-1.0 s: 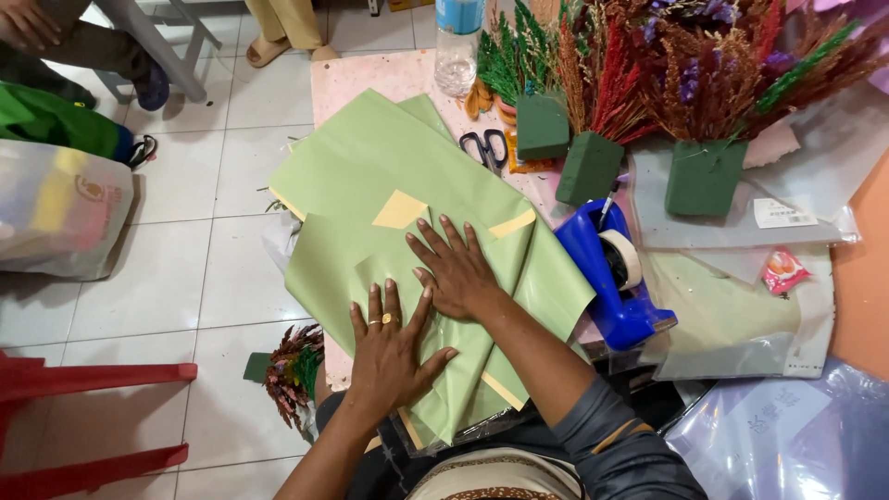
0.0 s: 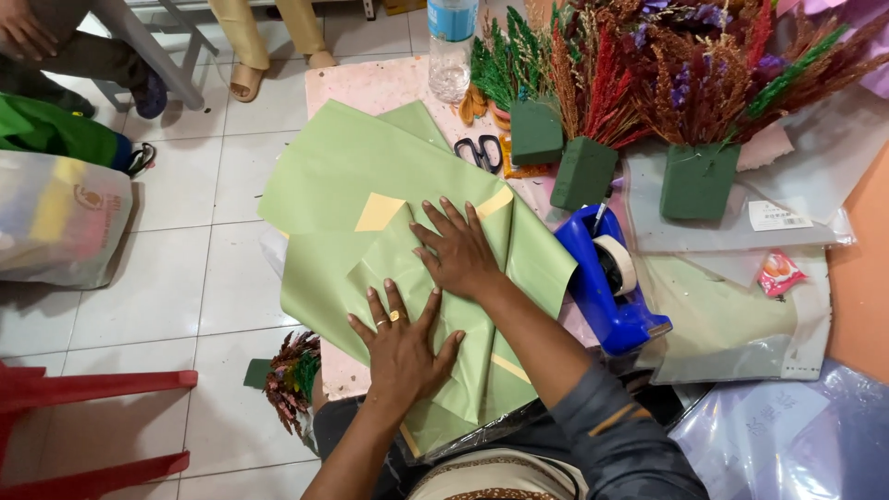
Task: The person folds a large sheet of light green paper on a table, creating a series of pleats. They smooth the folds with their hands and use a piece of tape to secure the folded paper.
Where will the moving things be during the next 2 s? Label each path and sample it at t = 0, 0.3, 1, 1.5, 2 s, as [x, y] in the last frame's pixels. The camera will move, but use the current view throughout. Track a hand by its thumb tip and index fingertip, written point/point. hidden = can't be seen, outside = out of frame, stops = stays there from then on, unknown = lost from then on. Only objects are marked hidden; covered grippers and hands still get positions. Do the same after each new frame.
right hand: [418, 252]/[409, 228] [526, 253]/[530, 213] [715, 188]/[747, 174] [759, 215]/[783, 202] [688, 343]/[694, 318]

